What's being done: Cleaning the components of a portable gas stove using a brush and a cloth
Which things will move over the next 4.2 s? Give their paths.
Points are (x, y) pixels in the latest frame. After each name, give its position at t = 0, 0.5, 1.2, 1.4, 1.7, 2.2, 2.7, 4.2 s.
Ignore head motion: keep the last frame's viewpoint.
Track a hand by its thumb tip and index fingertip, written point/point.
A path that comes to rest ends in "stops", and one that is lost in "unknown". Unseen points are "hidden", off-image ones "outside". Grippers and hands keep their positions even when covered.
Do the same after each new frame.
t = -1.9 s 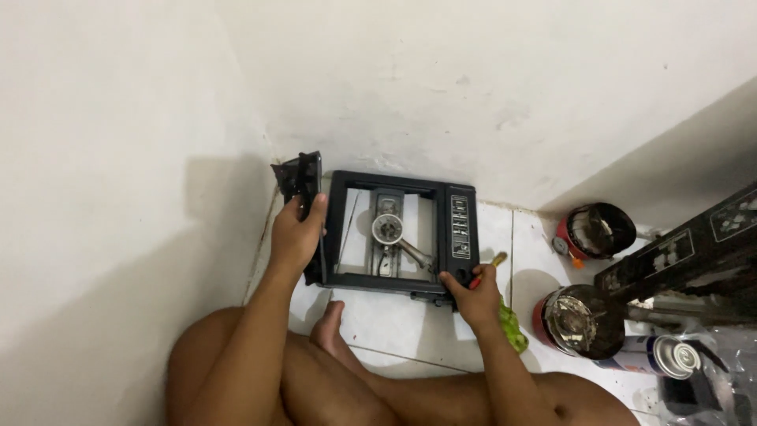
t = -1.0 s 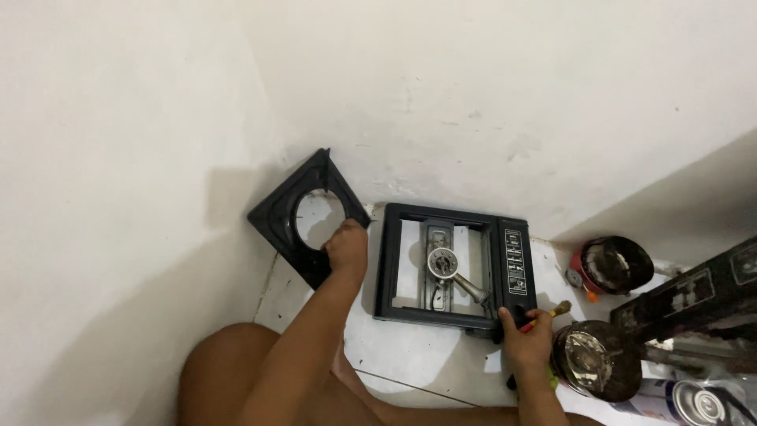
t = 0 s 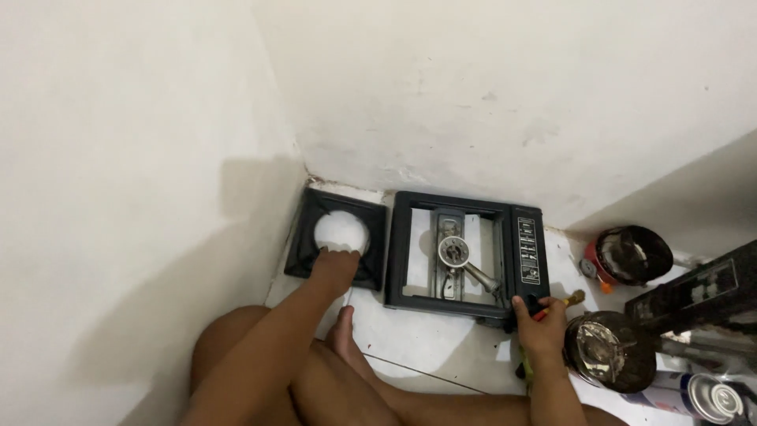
yellow and red brush: (558, 306) (564, 305) (513, 250) (470, 248) (446, 245) (462, 245) (477, 256) (566, 249)
left hand: (343, 273)/(348, 268) (333, 253)/(337, 248) (419, 288)/(392, 247) stops
right hand: (517, 303)/(541, 304) (513, 307)/(534, 311) (490, 280)/(489, 267) (471, 256)/(462, 264) (447, 254)/(440, 268) (473, 261)/(464, 273) (475, 275)/(465, 280) (565, 268)/(552, 266)

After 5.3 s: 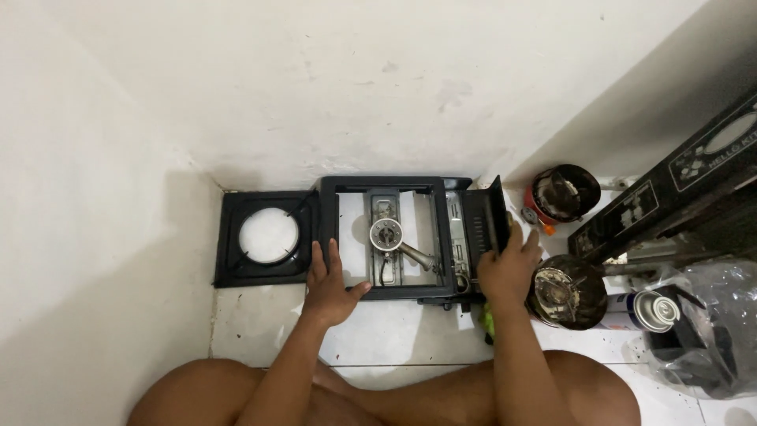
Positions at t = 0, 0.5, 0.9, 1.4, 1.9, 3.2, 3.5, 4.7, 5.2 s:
black portable gas stove: (400, 239) (398, 238) (398, 238) (394, 238) (395, 236) (413, 263) (436, 224) (421, 232) (417, 221)
left hand: (365, 280)/(329, 241) (364, 280)/(328, 241) (366, 279)/(328, 240) (376, 292)/(359, 248) (396, 297)/(390, 284) (415, 324)/(405, 303) (408, 303)/(414, 292) (398, 291)/(394, 291) (351, 236)/(333, 182)
right hand: (494, 254)/(517, 224) (490, 246)/(508, 221) (454, 253)/(459, 227) (443, 249)/(472, 229) (450, 249)/(476, 227) (493, 258)/(485, 273) (529, 279)/(522, 248) (479, 288)/(489, 255) (488, 269)/(502, 238)

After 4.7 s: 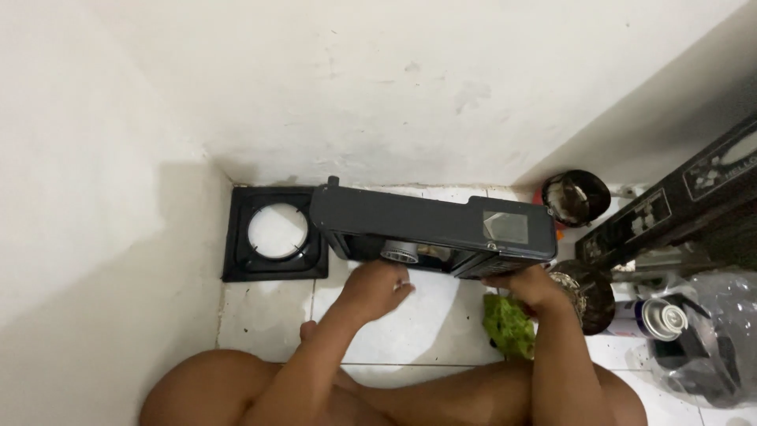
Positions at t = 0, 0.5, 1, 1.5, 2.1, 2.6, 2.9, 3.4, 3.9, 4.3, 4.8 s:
black portable gas stove: (431, 232) (433, 221) (422, 210) (425, 214) (429, 239) (415, 239) (410, 237) (408, 233) (409, 232) (415, 231) (435, 222)
yellow and red brush: hidden hidden (502, 247) (518, 255) (480, 229) (470, 257) (468, 262) (464, 263) (472, 264) (504, 260) (520, 262)
left hand: (407, 290)/(402, 290) (366, 233)/(350, 179) (372, 228)/(342, 189) (370, 229)/(354, 193) (388, 251)/(356, 221) (370, 240)/(339, 213) (360, 238)/(333, 210) (364, 231)/(338, 204) (362, 231)/(336, 201) (349, 239)/(344, 192) (353, 208)/(376, 164)
right hand: (486, 290)/(496, 257) (494, 271)/(509, 241) (492, 281)/(498, 263) (529, 281)/(525, 261) (471, 243)/(472, 234) (477, 263)/(477, 254) (477, 273)/(475, 258) (466, 271)/(464, 261) (482, 270)/(481, 262) (503, 259)/(503, 254) (513, 260)/(511, 258)

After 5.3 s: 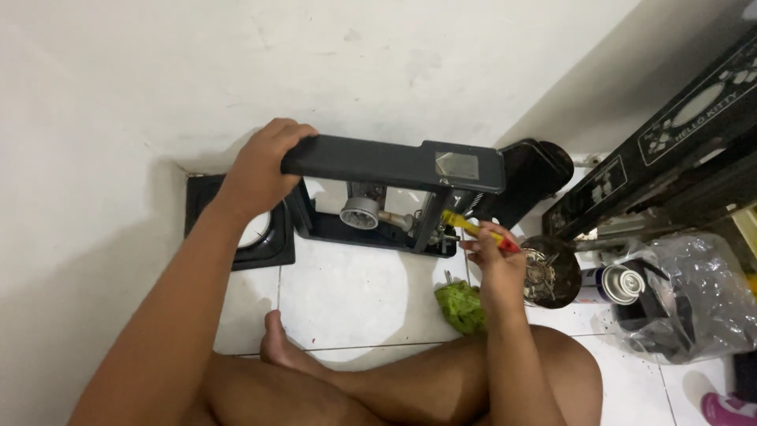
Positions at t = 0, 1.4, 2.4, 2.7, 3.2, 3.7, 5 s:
black portable gas stove: (388, 194) (359, 220) (351, 221) (350, 222) (348, 220) (347, 217) (366, 220)
yellow and red brush: (475, 231) (396, 236) (367, 268) (379, 271) (396, 262) (391, 260) (385, 270)
left hand: (300, 170)/(320, 133) (284, 200)/(242, 172) (271, 192)/(240, 173) (273, 186)/(240, 171) (275, 188)/(241, 170) (278, 188)/(244, 168) (278, 205)/(268, 201)
right hand: (485, 234)/(482, 227) (396, 250)/(400, 245) (372, 283)/(370, 272) (381, 275)/(377, 269) (395, 270)/(385, 262) (393, 267)/(389, 260) (377, 274)/(384, 270)

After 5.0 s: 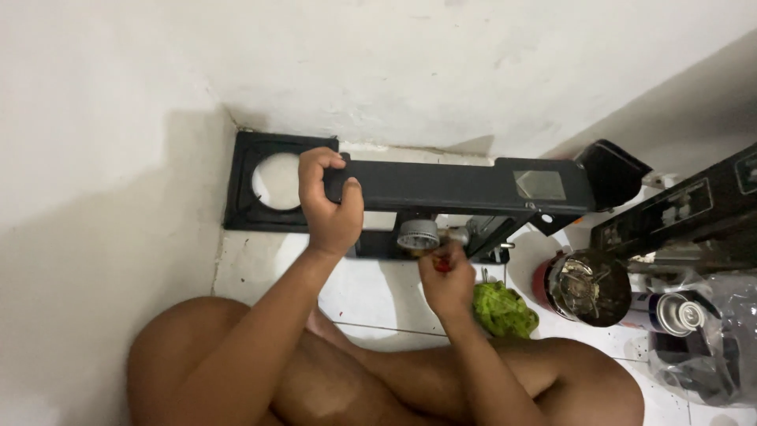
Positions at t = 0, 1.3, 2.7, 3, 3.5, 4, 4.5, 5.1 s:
black portable gas stove: (444, 206) (450, 189) (497, 187) (471, 176) stops
yellow and red brush: (434, 259) (467, 241) (449, 255) (490, 240) (425, 258) (442, 249) (459, 249) (467, 239)
left hand: (350, 173)/(343, 167) (379, 172)/(360, 158) (446, 203)/(423, 145) (415, 199)/(393, 146) (416, 205)/(399, 150) (415, 213)/(401, 152) (411, 212)/(399, 151) (415, 207)/(400, 147)
right hand: (424, 261)/(432, 258) (464, 248)/(469, 242) (449, 266)/(440, 252) (483, 245)/(479, 236) (432, 264)/(419, 258) (447, 256)/(434, 247) (452, 245)/(439, 245) (460, 248)/(453, 241)

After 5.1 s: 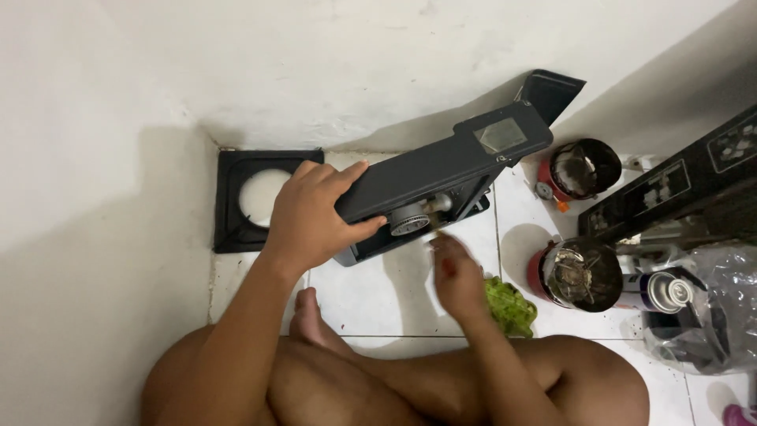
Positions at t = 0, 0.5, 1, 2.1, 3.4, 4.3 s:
yellow and red brush: (441, 243) (427, 261) (416, 252) (474, 229) (429, 237) (441, 231)
right hand: (435, 252)/(428, 245) (416, 261)/(408, 248) (407, 256)/(398, 253) (493, 238)/(486, 232) (423, 240)/(419, 236) (436, 239)/(431, 233)

